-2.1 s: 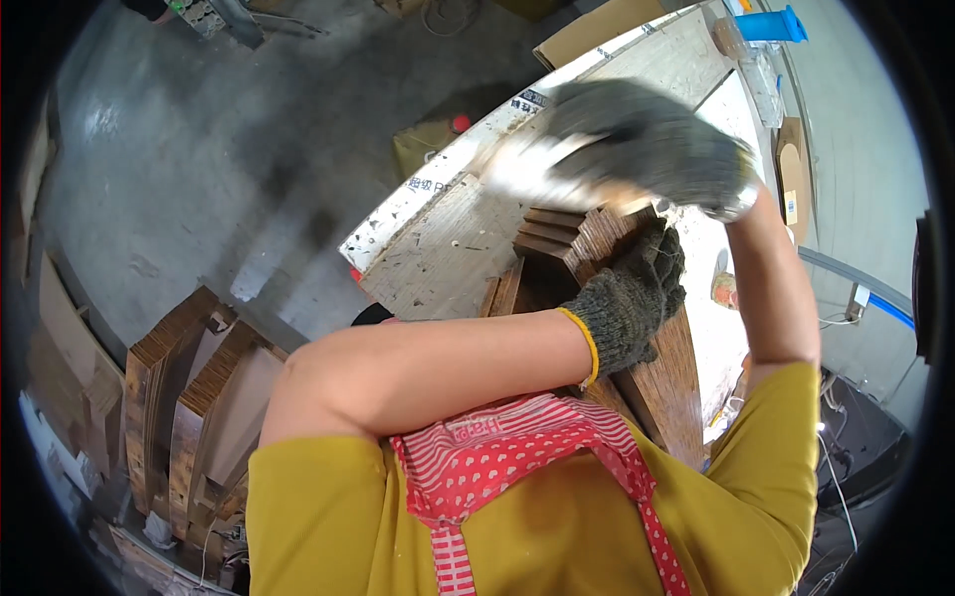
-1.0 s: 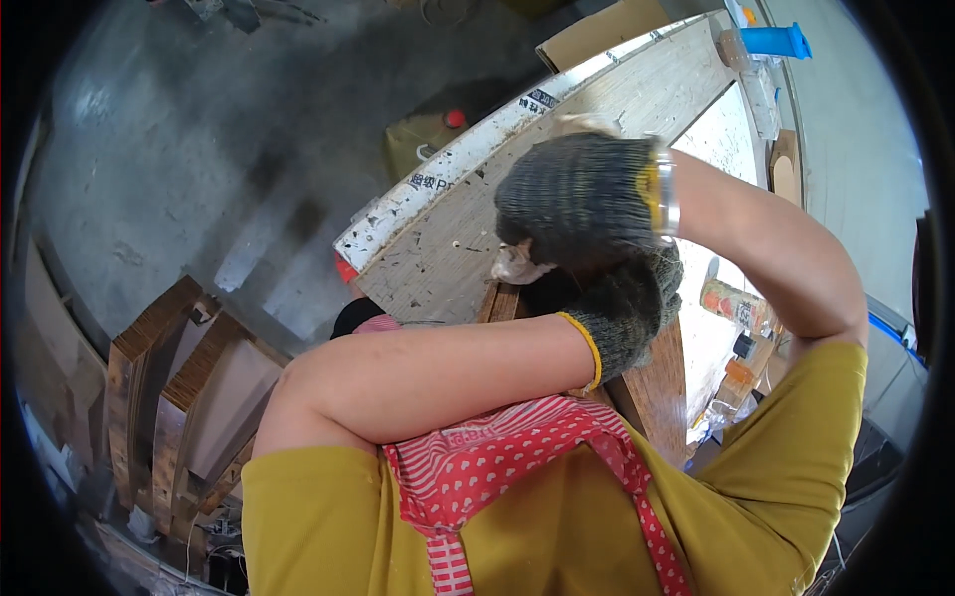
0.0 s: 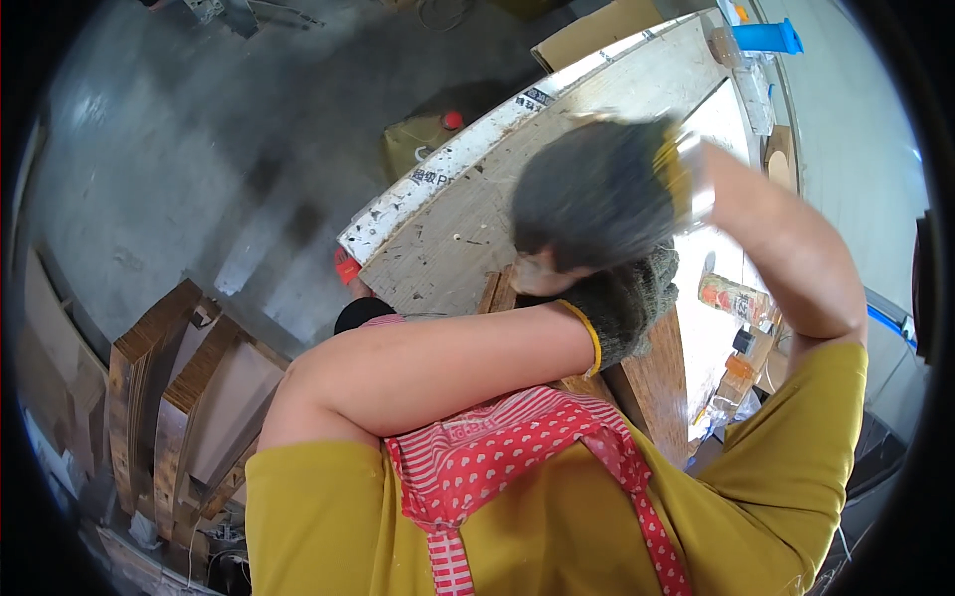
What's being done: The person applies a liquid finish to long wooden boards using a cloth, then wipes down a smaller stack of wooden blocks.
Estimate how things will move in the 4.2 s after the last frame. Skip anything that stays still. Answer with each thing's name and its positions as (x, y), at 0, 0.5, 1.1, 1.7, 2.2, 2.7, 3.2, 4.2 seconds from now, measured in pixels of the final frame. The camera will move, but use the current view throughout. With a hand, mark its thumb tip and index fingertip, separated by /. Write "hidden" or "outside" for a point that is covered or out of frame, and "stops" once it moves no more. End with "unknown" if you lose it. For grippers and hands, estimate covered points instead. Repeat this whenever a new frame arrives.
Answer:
stained white cloth: (537, 276) (661, 198) (645, 186) (638, 183) (532, 259) (519, 265) (675, 207) (592, 151)
thick stack of long brown boards: (654, 380) (648, 326) (635, 319) (636, 314) (657, 374) (659, 379) (663, 325) (661, 337)
left hand: (644, 331)/(664, 275) (586, 364)/(608, 342) (532, 274)/(544, 249) (549, 277)/(549, 258) (637, 332)/(651, 275) (623, 324)/(646, 271) (611, 339)/(626, 310) (656, 316)/(675, 262)
right hand: (593, 233)/(554, 218) (659, 210)/(659, 176) (653, 204)/(645, 179) (647, 195)/(641, 166) (580, 244)/(536, 226) (553, 247)/(526, 233) (686, 207)/(683, 184) (616, 161)/(597, 129)

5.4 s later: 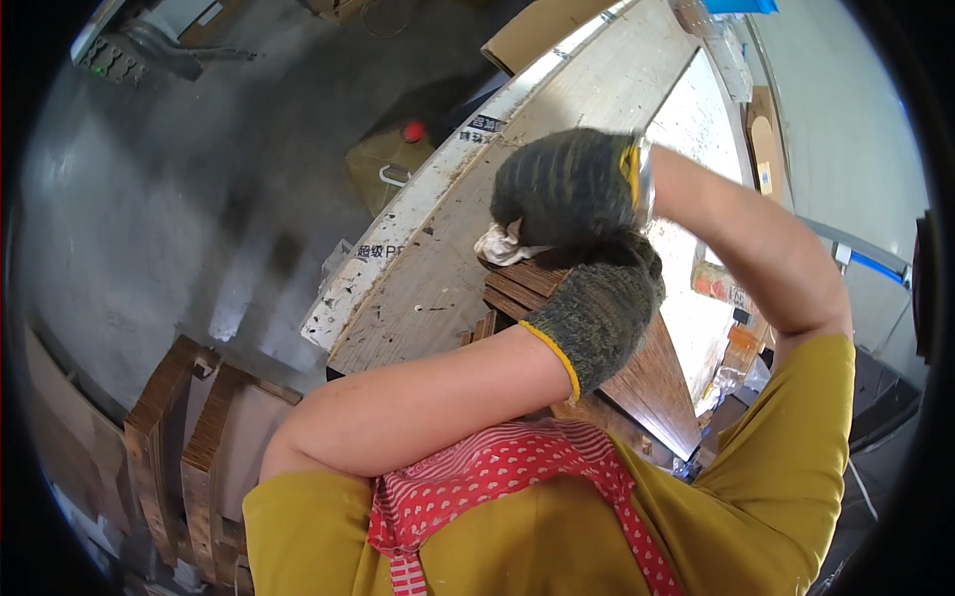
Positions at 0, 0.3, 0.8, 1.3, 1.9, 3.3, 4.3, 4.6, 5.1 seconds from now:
stained white cloth: (504, 246) (715, 211) (655, 310) (661, 303) (622, 238) (686, 436) (665, 411) (684, 451) (676, 439)
thick stack of long brown boards: (649, 375) (677, 393) (579, 326) (590, 314) (600, 321) (625, 363) stops
thinner stack of long brown boards: (604, 417) (604, 417) (604, 417) (595, 384) (549, 375) (629, 415) stops
left hand: (636, 322)/(639, 278) (602, 331)/(625, 296) (467, 393)/(501, 383) (519, 371)/(491, 232) (479, 357)/(484, 237) (643, 320)/(640, 299) (640, 318)/(640, 309) (656, 339)/(661, 321) (674, 423)/(692, 401)
right hand: (563, 234)/(528, 217) (710, 222)/(703, 190) (662, 323)/(664, 313) (666, 310)/(668, 297) (534, 266)/(537, 249) (688, 417)/(685, 416) (659, 411)/(658, 407) (682, 442)/(684, 438) (668, 445)/(668, 440)

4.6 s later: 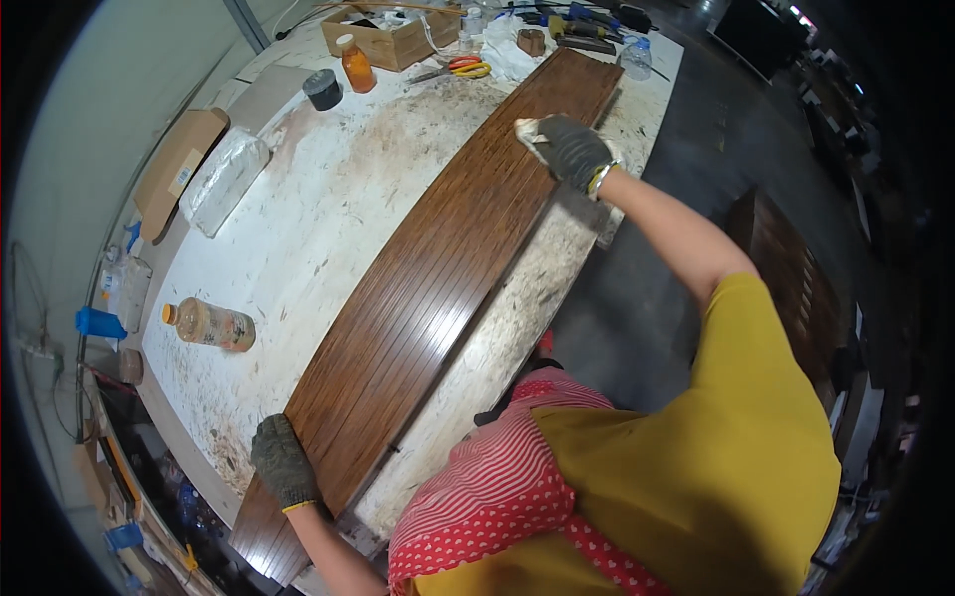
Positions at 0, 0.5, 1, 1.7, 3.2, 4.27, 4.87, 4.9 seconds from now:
stained white cloth: (540, 137) (518, 162) (485, 208) (544, 123) (664, 120) (649, 132) (648, 104) (649, 98)
thinner stack of long brown boards: (463, 301) (463, 301) (463, 301) (463, 301) (526, 265) (501, 326) (486, 317) (485, 319)
left hand: (286, 422)/(277, 409) (448, 233)/(402, 212) (457, 235)/(409, 212) (457, 236)/(412, 212) (483, 364)/(469, 330) (503, 358)/(488, 329) (486, 350)/(468, 321) (482, 352)/(461, 323)
right hand: (515, 156)/(511, 148) (526, 185)/(521, 181) (514, 197)/(506, 194) (544, 146)/(545, 144) (671, 113)/(670, 101) (653, 111)/(646, 114) (656, 105)/(649, 97) (658, 104)/(651, 94)

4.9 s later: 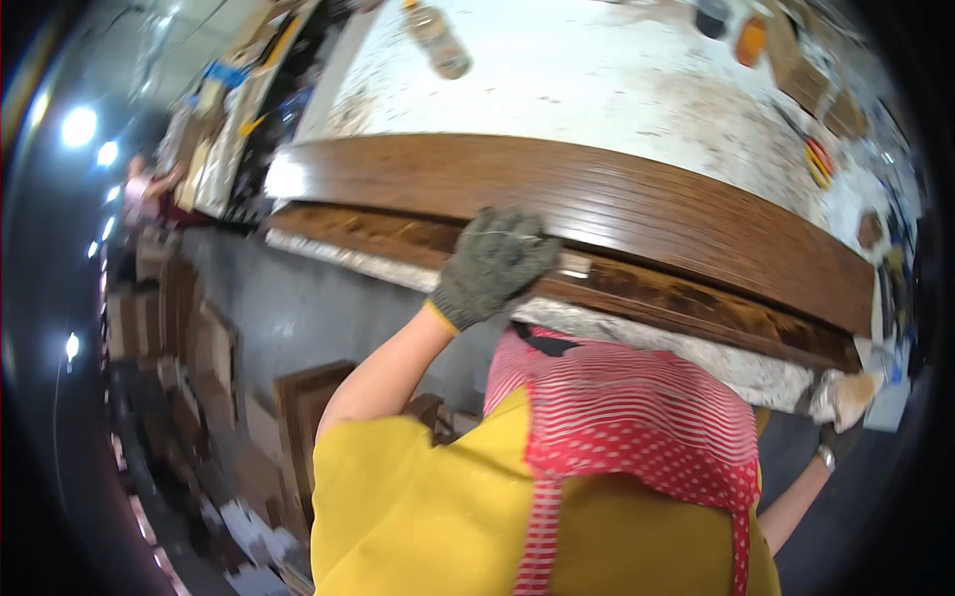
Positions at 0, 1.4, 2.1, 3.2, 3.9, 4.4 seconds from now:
stained white cloth: (848, 398) hidden (810, 318) (757, 349) (749, 387) (739, 277)
thick stack of long brown boards: (582, 201) (592, 218) (632, 251) (634, 199) (621, 250) (641, 257)
thinner stack of long brown boards: (575, 276) (564, 293) (647, 292) (738, 339) (743, 352) (749, 352)
left hand: (532, 282)/(550, 251) (607, 175)/(612, 169) (506, 141)/(499, 150) (741, 253)/(738, 214) (729, 270)/(735, 228) (728, 266)/(737, 229)
right hand: (843, 411)/(852, 399) (854, 346)/(859, 337) (810, 328)/(822, 314) (778, 381)/(796, 376) (779, 388)/(788, 376) (797, 283)/(790, 275)

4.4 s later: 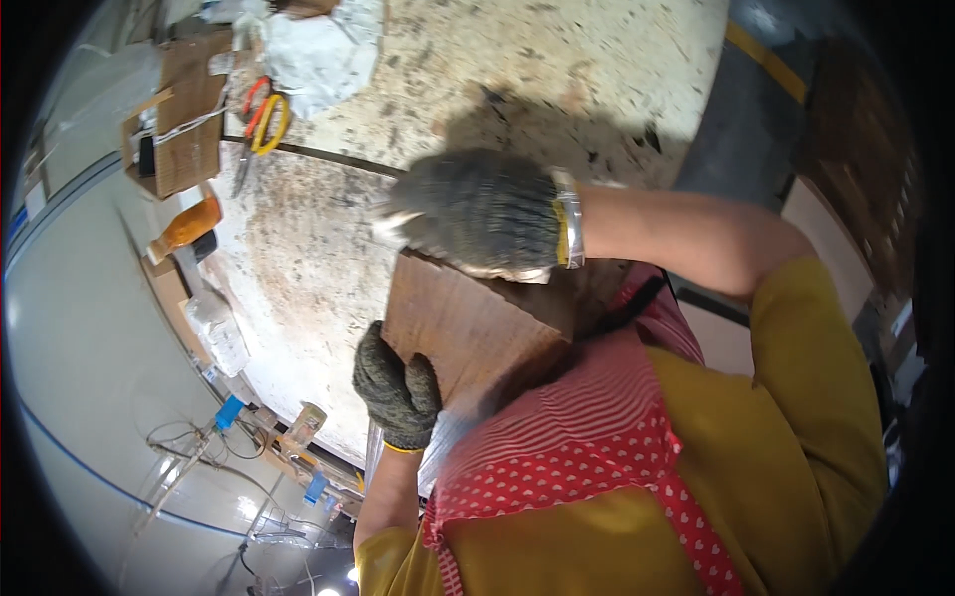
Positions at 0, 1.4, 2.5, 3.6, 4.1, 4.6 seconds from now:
stained white cloth: (448, 250) (361, 69) stops
thick stack of long brown boards: (445, 335) (385, 474) (381, 467) (381, 475) stops
thinner stack of long brown boards: (507, 362) (435, 449) (424, 455) (420, 464) stops
left hand: (415, 354)/(376, 326) (376, 430)/(343, 424) (428, 467)/(399, 470) (430, 466)/(408, 464) (428, 469)/(401, 472) (434, 470)/(400, 468)
right hand: (423, 210)/(416, 221) (380, 291)/(311, 270) (407, 441)/(368, 422) (401, 449)/(366, 432) (399, 457)/(366, 443) (395, 456)/(364, 441)

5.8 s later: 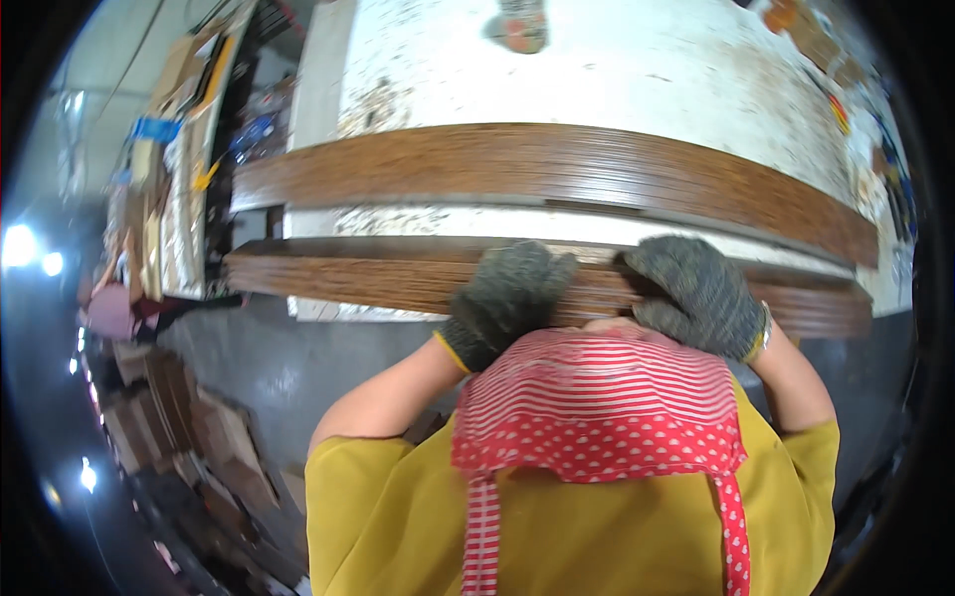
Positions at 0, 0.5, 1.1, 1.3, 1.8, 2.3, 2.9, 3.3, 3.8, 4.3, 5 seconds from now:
thinner stack of long brown boards: (575, 286) (567, 285) (537, 255) (555, 252) (575, 290) (545, 294) (567, 269) (646, 263) (623, 266) (602, 283) (655, 292)
left hand: (557, 294)/(563, 258) (559, 298)/(571, 254) (516, 337)/(520, 314) (565, 339)/(569, 309) (566, 362)/(578, 336) (530, 307)/(554, 297) (519, 296)/(553, 300) (500, 298)/(534, 296) (500, 296)/(505, 220) (508, 305)/(514, 235) (512, 301)/(517, 236)
right hand: (644, 312)/(634, 255) (620, 326)/(612, 255) (640, 285)/(613, 209) (649, 301)/(617, 220) (650, 302)/(625, 286) (620, 301)/(599, 272) (633, 286)/(617, 254) (612, 336)/(608, 235) (619, 278)/(599, 240) (655, 297)/(653, 251) (715, 329)/(733, 266)

